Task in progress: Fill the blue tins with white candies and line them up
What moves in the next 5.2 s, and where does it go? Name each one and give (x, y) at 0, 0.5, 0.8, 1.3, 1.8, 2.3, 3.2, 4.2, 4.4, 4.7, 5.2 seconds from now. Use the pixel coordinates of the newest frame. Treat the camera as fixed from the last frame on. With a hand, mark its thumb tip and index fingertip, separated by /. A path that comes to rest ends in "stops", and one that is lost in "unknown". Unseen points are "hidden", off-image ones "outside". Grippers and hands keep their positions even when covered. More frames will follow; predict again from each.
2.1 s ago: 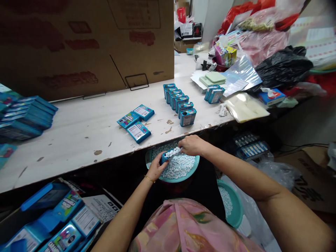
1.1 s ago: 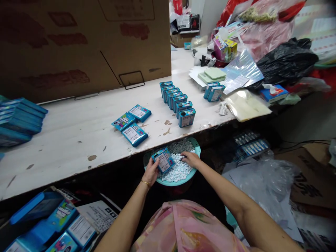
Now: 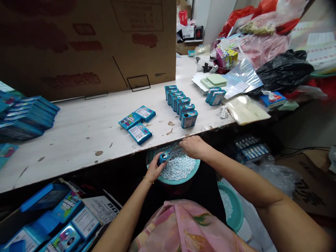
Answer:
metal scoop: (175, 150) (183, 158) (178, 156) (174, 154) (189, 152) (178, 158) (173, 151) (173, 143) (166, 142) (183, 118) (178, 151)
blue candy tin: (164, 157) (168, 157) (156, 159) (164, 159) (161, 160) (161, 158) (165, 157) (163, 155) (171, 149) (189, 126) (190, 123)
blue candy tin: (140, 133) (140, 133) (140, 133) (140, 133) (140, 133) (140, 133) (140, 133) (140, 133) (140, 133) (140, 132) (148, 135)
left hand: (166, 162)/(165, 153) (166, 156)/(164, 152) (155, 162)/(153, 154) (167, 163)/(165, 154) (161, 162)/(158, 155) (159, 158)/(157, 152) (165, 163)/(164, 153) (162, 159)/(160, 151) (175, 152)/(172, 142) (150, 137)/(141, 130) (152, 136)/(140, 129)
right hand: (184, 149)/(183, 148) (182, 160)/(181, 157) (188, 158)/(185, 155) (182, 155)/(181, 151) (196, 154)/(194, 151) (183, 161)/(181, 157) (180, 153)/(179, 151) (181, 149)/(178, 145) (180, 147)/(173, 139) (195, 123)/(190, 117) (188, 157)/(183, 152)

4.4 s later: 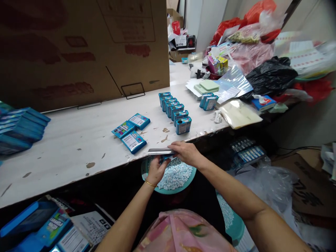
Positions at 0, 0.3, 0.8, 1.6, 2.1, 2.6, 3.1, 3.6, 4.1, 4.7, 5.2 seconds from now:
metal scoop: (160, 151) (176, 125) (173, 159) (176, 161) (179, 164) (175, 161) (170, 159) (169, 160) (177, 165) (171, 160) (166, 160)
blue candy tin: (166, 157) (183, 132) (185, 130) stops
blue candy tin: (133, 141) (134, 141) (143, 143) (154, 163) (162, 167) (154, 168) (159, 166) (161, 167) (163, 168) (157, 166) (157, 167)
left hand: (170, 160)/(167, 150) (144, 146)/(134, 139) (146, 144)/(134, 137) (149, 169)/(148, 158) (161, 166)/(159, 166) (150, 174)/(147, 166) (160, 172)/(158, 163) (161, 171)/(160, 163) (161, 167)/(159, 164) (157, 171)/(154, 163) (160, 171)/(158, 163)
right hand: (175, 155)/(167, 147) (189, 129)/(183, 124) (183, 164)/(178, 160) (185, 166)/(181, 159) (181, 167)/(181, 166) (183, 164)/(179, 160) (179, 160)/(176, 156) (177, 157)/(175, 155) (178, 168)/(177, 165) (181, 161)/(177, 156) (176, 158)/(175, 157)

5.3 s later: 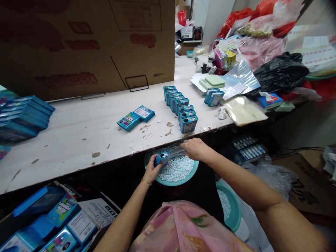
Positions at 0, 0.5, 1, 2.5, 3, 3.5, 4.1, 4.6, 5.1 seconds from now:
metal scoop: (175, 153) (180, 159) (176, 153) (177, 156) (171, 156) (177, 154) (173, 158) (180, 162) (169, 157)
blue candy tin: (160, 159) (167, 160) (158, 160) (155, 162) (159, 162) (161, 163) (160, 163) (153, 162) (157, 163)
left hand: (162, 163)/(159, 156) (164, 161)/(161, 155) (159, 164)/(155, 157) (154, 167)/(150, 159) (161, 166)/(159, 158) (160, 168)/(158, 160) (160, 168)/(157, 160) (152, 166)/(148, 160) (159, 166)/(158, 158)
right hand: (185, 151)/(184, 150) (180, 162)/(178, 158) (185, 155)/(182, 151) (186, 159)/(183, 155) (179, 156)/(178, 153) (186, 156)/(183, 151) (184, 158)/(181, 155) (184, 164)/(181, 161) (179, 158)/(178, 157)

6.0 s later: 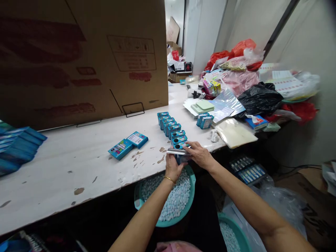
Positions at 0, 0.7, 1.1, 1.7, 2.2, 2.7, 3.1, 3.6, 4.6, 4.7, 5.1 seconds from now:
metal scoop: (177, 151) (165, 130) (174, 153) (182, 188) (174, 190) (165, 190) (164, 184) (159, 189) (169, 189) (169, 186) (163, 186)
blue candy tin: (180, 142) (169, 133) (171, 130) stops
blue candy tin: (182, 156) (171, 137) (172, 135) stops
blue candy tin: (138, 139) (138, 139) (143, 142) (143, 192) (137, 216) (137, 204) (151, 191) (154, 190) (147, 193) (142, 196) (153, 190)
bunch of blue candy tins: (170, 126) (164, 117) stops
right hand: (190, 155)/(183, 146) (176, 133)/(169, 127) (182, 158)/(178, 151) (192, 189)/(188, 187) (175, 193)/(173, 189) (173, 192)/(170, 187) (175, 185)/(171, 181) (167, 186)/(166, 183) (176, 192)/(174, 187) (178, 190)/(175, 185) (172, 187)/(168, 181)

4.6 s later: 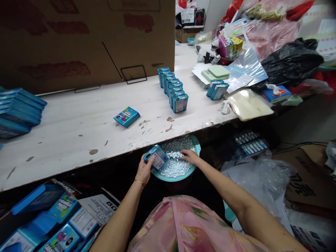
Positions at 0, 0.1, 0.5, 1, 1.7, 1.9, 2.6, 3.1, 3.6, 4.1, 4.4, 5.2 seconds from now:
metal scoop: (176, 155) (177, 153) (172, 151) (169, 152) (178, 157) (176, 155) (169, 153) (182, 157) (175, 153) (170, 154) (167, 155) (181, 158)
blue candy tin: (156, 157) (152, 159) (162, 155) (163, 156) (166, 159) (155, 159) (162, 156) (159, 160) (155, 159) (162, 157) (162, 158) (165, 160)
left hand: (155, 157)/(153, 154) (152, 159)/(149, 154) (166, 159)/(163, 151) (166, 160)/(164, 152) (163, 156)/(161, 153) (155, 160)/(152, 153) (166, 159)/(163, 152) (159, 157)/(157, 155) (156, 162)/(152, 155) (165, 161)/(163, 153) (165, 161)/(162, 153) (163, 158)/(160, 154)
right hand: (182, 158)/(180, 154) (185, 156)/(182, 152) (181, 152)/(177, 147) (178, 150)/(176, 150) (180, 159)/(178, 155) (183, 157)/(181, 154) (177, 151)/(176, 150) (188, 155)/(186, 155) (184, 156)/(182, 152) (178, 153)/(178, 151) (177, 154)/(176, 154) (181, 159)/(179, 156)

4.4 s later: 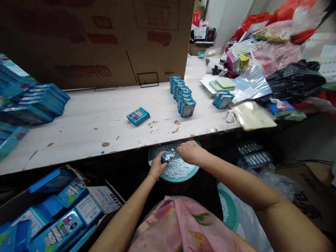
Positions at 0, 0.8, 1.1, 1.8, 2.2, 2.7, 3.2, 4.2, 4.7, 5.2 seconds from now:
metal scoop: (173, 153) (183, 160) (181, 153) (174, 152) (178, 145) (168, 127) (191, 113) (175, 153) (197, 147) (186, 149)
blue candy tin: (166, 157) (168, 160) (158, 157) (167, 157) (164, 158) (176, 138) (189, 116) stops
blue candy tin: (138, 116) (138, 116) (138, 116) (138, 116) (138, 116) (138, 116) (138, 116) (174, 174) (161, 162) (172, 157)
left hand: (169, 160)/(167, 152) (167, 157)/(164, 153) (161, 159)/(157, 152) (170, 159)/(168, 152) (164, 162)/(166, 153) (168, 138)/(163, 127) (141, 118)/(131, 112) (167, 178)/(168, 158) (162, 157)/(161, 156) (175, 151)/(173, 153)
right hand: (182, 153)/(181, 153) (183, 161)/(182, 158) (190, 156)/(187, 153) (184, 151)/(184, 151) (188, 150)/(187, 145) (183, 133)/(176, 127) (195, 122)/(191, 116) (179, 164)/(181, 168) (202, 151)/(200, 148) (188, 151)/(187, 152)

